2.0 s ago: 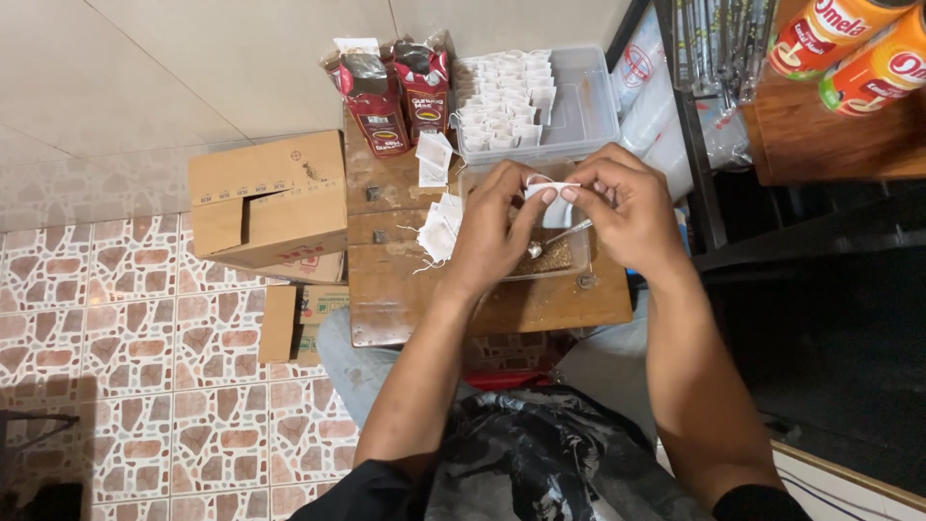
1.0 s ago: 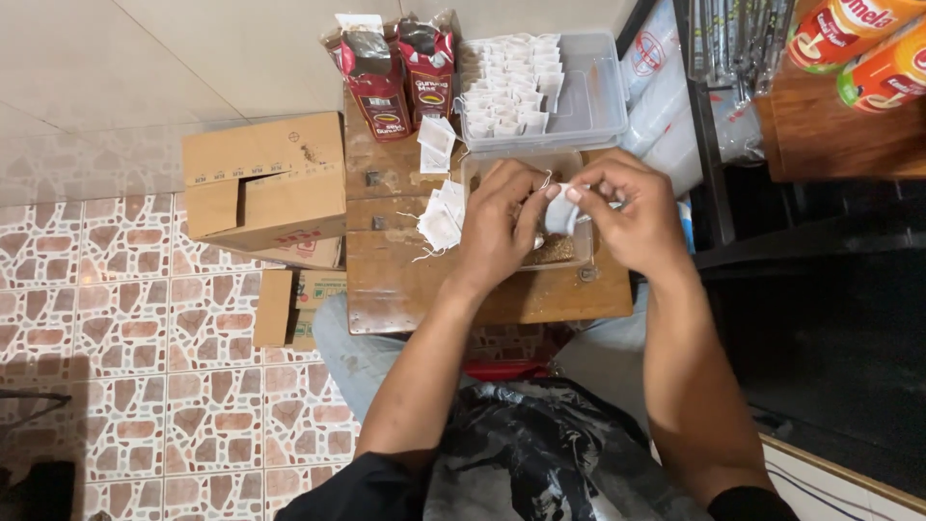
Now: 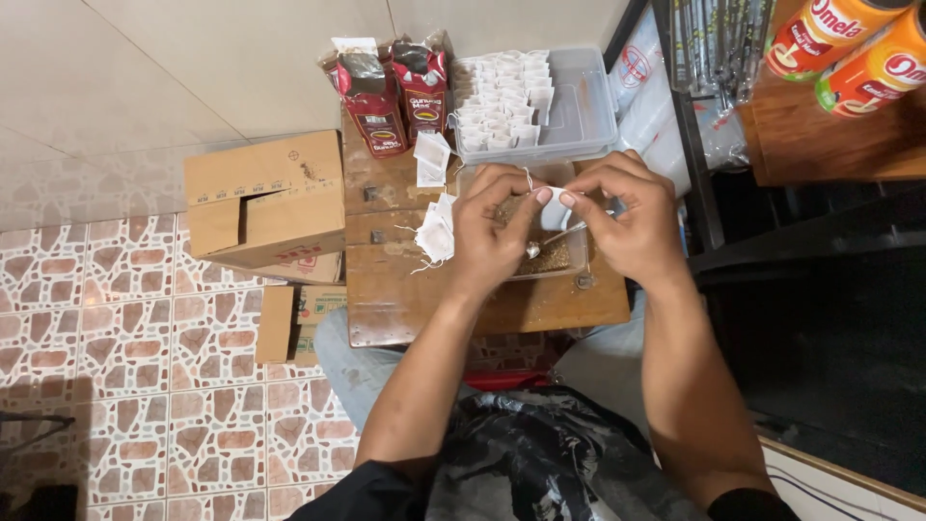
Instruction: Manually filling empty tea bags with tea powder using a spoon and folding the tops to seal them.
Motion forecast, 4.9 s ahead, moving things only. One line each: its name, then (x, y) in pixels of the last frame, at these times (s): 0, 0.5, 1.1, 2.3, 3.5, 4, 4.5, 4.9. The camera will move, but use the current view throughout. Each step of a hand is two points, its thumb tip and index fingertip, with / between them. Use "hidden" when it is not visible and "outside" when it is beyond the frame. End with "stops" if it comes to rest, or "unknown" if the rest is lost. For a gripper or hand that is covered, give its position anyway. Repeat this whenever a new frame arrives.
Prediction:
white tea bag: (554, 208) (548, 205) (545, 196) (548, 196) (540, 203) (541, 225) (537, 206) (535, 204)
left hand: (546, 191)/(546, 190) (568, 216)/(554, 212) (557, 203)/(549, 188) (566, 209)/(553, 193) (542, 209)/(537, 187) (532, 207)/(532, 210) (525, 193)/(522, 196) (533, 195)/(528, 191)
right hand: (566, 192)/(562, 191) (569, 190)/(568, 188) (567, 183)/(566, 180) (567, 181)/(566, 177) (555, 191)/(554, 189) (548, 215)/(543, 213) (548, 193)/(544, 193) (543, 187)/(541, 188)

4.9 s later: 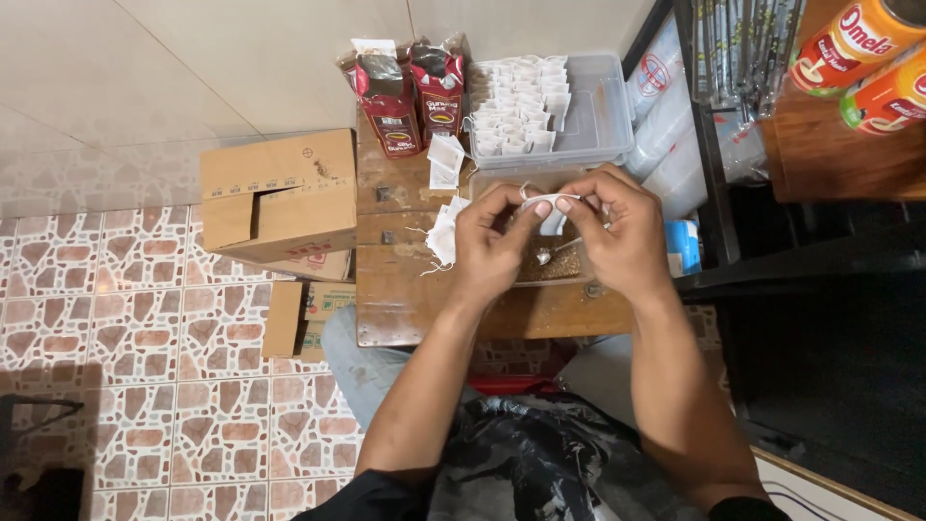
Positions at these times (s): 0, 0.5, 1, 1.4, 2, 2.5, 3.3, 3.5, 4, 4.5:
white tea bag: (551, 214) (556, 201) (562, 201) (579, 182) (569, 107) (555, 113) hidden hidden hidden hidden
white tea bag: hidden hidden hidden hidden hidden hidden hidden (487, 208) (487, 201) (481, 233)
left hand: (549, 205)/(544, 200) (571, 220)/(561, 198) (564, 220)/(557, 204) (528, 218)/(511, 192) (465, 221)/(457, 208) (460, 204)/(453, 186) (465, 220)/(453, 189) (468, 226)/(457, 193) (476, 216)/(453, 189) (487, 227)/(483, 222)
right hand: (560, 197)/(558, 198) (581, 188)/(579, 185) (588, 188)/(585, 185) (607, 176)/(604, 167) (582, 97)/(575, 91) (555, 122)/(565, 97) (490, 214)/(487, 182) (498, 210)/(496, 189) (500, 210)/(494, 202) (501, 230)/(495, 210)

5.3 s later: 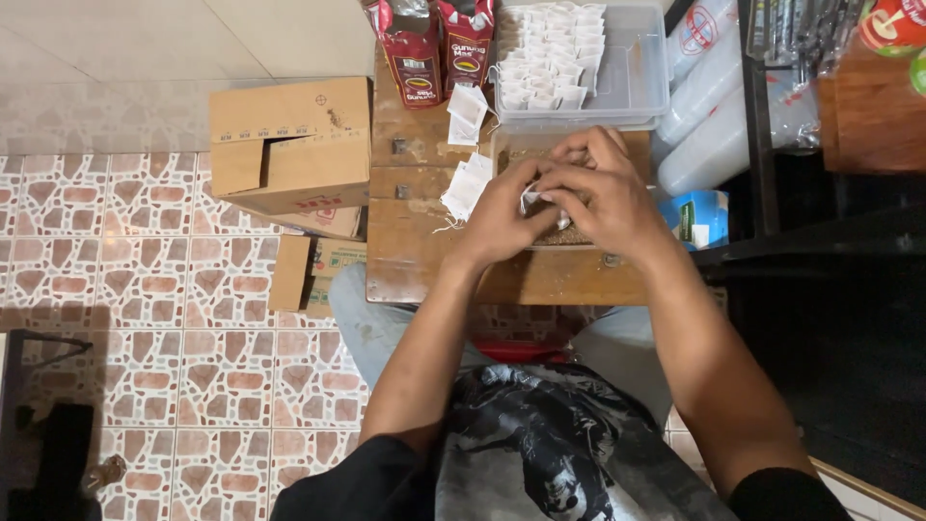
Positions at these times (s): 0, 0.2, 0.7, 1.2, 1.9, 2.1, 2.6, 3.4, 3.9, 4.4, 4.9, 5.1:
white tea bag: (535, 203) (540, 202) (545, 203) (549, 205) (506, 205) (492, 209) (482, 208) (543, 195) (558, 196) (562, 200) (525, 182) (510, 180)
metal spoon: (631, 192) (631, 192) (631, 192) (631, 192) (631, 192) (595, 187) (601, 174) (674, 152) (650, 149) hidden (642, 137) (610, 175)
left hand: (564, 209)/(561, 177) (563, 207)/(556, 187) (552, 218)/(559, 181) (572, 213)/(557, 190) (538, 194)/(511, 195) (520, 189)/(498, 198) (511, 191)/(488, 200) (555, 189)/(547, 182) (545, 187)/(557, 181) (563, 199)/(563, 188) (549, 170)/(535, 176) (532, 164)/(515, 171)
right hand: (547, 194)/(544, 190) (554, 205)/(545, 194) (551, 213)/(562, 211) (550, 244)/(560, 229) (631, 196)/(650, 186) (625, 199)/(626, 198) (609, 213)/(595, 217) (675, 194)/(657, 193) (657, 182)/(636, 185) (633, 169)/(624, 179) (667, 185)/(644, 193) (628, 214)/(612, 214)

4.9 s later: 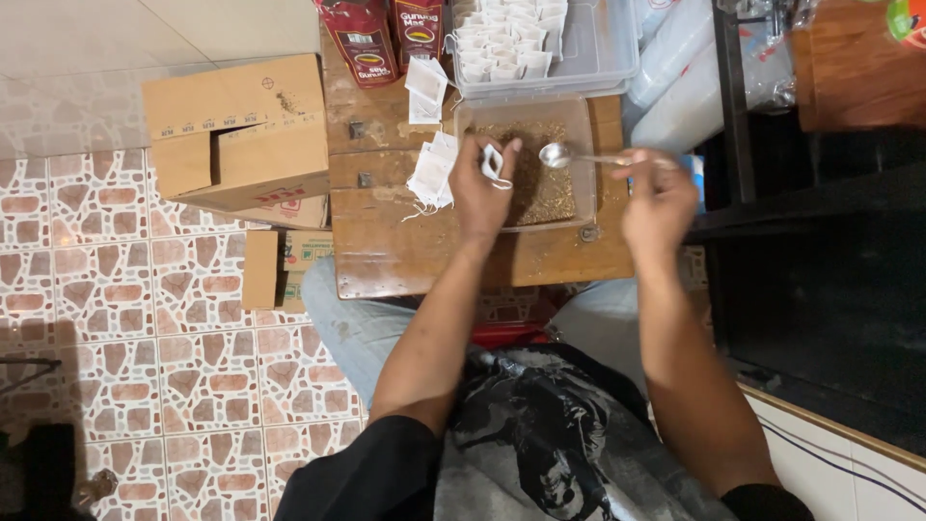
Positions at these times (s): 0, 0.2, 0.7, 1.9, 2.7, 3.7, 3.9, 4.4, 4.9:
white tea bag: (492, 162) (476, 161) (481, 171) (533, 174) (505, 171) (501, 175) (516, 174) (530, 177) (533, 179)
metal spoon: (596, 158) (570, 181) (591, 192) (575, 162) (613, 152) (605, 177) (609, 164) (582, 153) hidden
left hand: (517, 147)/(503, 155) (498, 141)/(480, 151) (503, 153)/(485, 160) (545, 168)/(539, 162) (534, 156)/(512, 164) (525, 160)/(504, 165) (532, 161)/(517, 163) (554, 166)/(537, 166) (556, 169)/(544, 166)
right hand: (641, 156)/(618, 167) (602, 188)/(586, 189) (629, 194)/(610, 195) (616, 139)/(598, 152) (673, 139)/(650, 146) (645, 169)/(627, 182) (646, 151)/(631, 156) (613, 130)/(596, 146) (605, 132)/(609, 162)

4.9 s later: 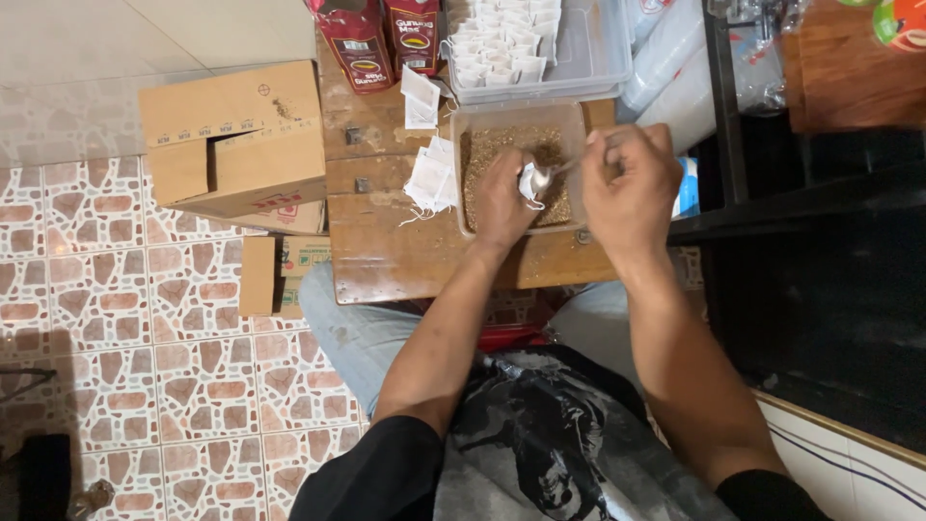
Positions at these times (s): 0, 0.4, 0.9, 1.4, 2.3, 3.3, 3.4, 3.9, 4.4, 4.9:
white tea bag: (528, 182) (493, 177) (477, 187) (504, 180) (520, 182) (479, 173) (478, 172) (516, 183) (515, 186) (489, 173)
metal spoon: (570, 164) (601, 168) (566, 209) (605, 175) (559, 159) (570, 202) (570, 199) (587, 170) (582, 169) (578, 198)
left hand: (550, 173)/(539, 170) (522, 162)/(502, 172) (496, 166)/(480, 179) (519, 162)/(505, 166) (543, 163)/(526, 172) (498, 152)/(484, 168) (496, 151)/(482, 167) (538, 160)/(520, 172) (536, 170)/(520, 175) (518, 157)/(500, 168)
right hand: (599, 135)/(602, 165) (648, 162)/(621, 179) (592, 195)/(574, 214) (647, 160)/(627, 169) (587, 133)/(579, 161) (598, 189)/(581, 202) (607, 190)/(587, 201) (627, 149)/(609, 158) (610, 150)/(601, 158) (605, 187)/(597, 198)

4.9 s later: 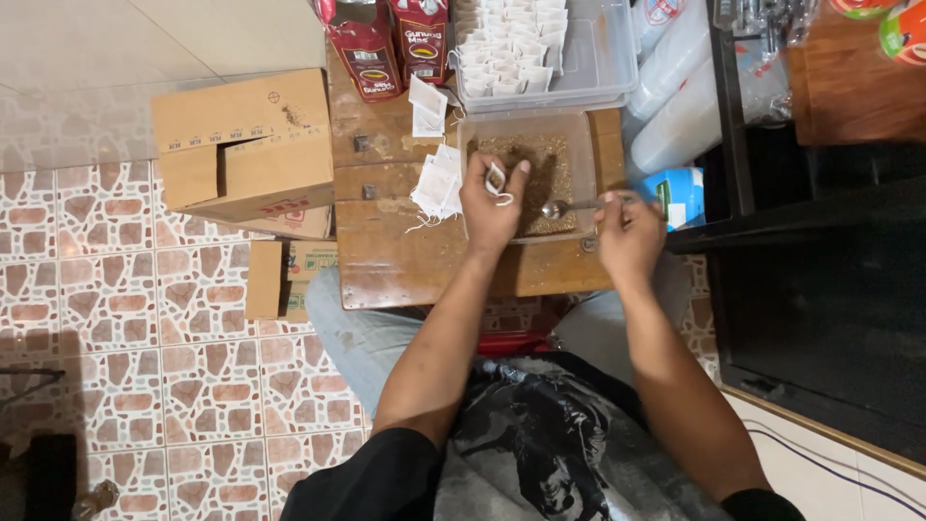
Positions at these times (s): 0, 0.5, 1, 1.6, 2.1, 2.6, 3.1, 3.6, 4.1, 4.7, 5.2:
white tea bag: (495, 179) (502, 184) (535, 189) (500, 177) (539, 176) (551, 170) (547, 167) (545, 174) (545, 175) (550, 162) (500, 179)
metal spoon: (583, 205) (617, 187) (587, 176) (577, 201) (576, 209) (574, 220) stops
left hand: (523, 164)/(506, 175) (520, 167)/(506, 178) (557, 183)/(539, 178) (518, 173)/(500, 156) (557, 193)/(546, 153) (548, 170)/(549, 168) (533, 163)/(537, 160) (528, 164)/(531, 161) (560, 186)/(549, 160) (582, 199)/(554, 140) (520, 168)/(497, 171)
right hand: (611, 194)/(603, 205) (662, 179)/(641, 185) (621, 155)/(607, 166) (607, 198)/(599, 200) (554, 177)/(556, 173) (563, 162)/(563, 167) (562, 159)/(564, 162) (573, 167)/(568, 165) (566, 164)/(565, 156) (563, 162)/(562, 149) (592, 221)/(604, 227)

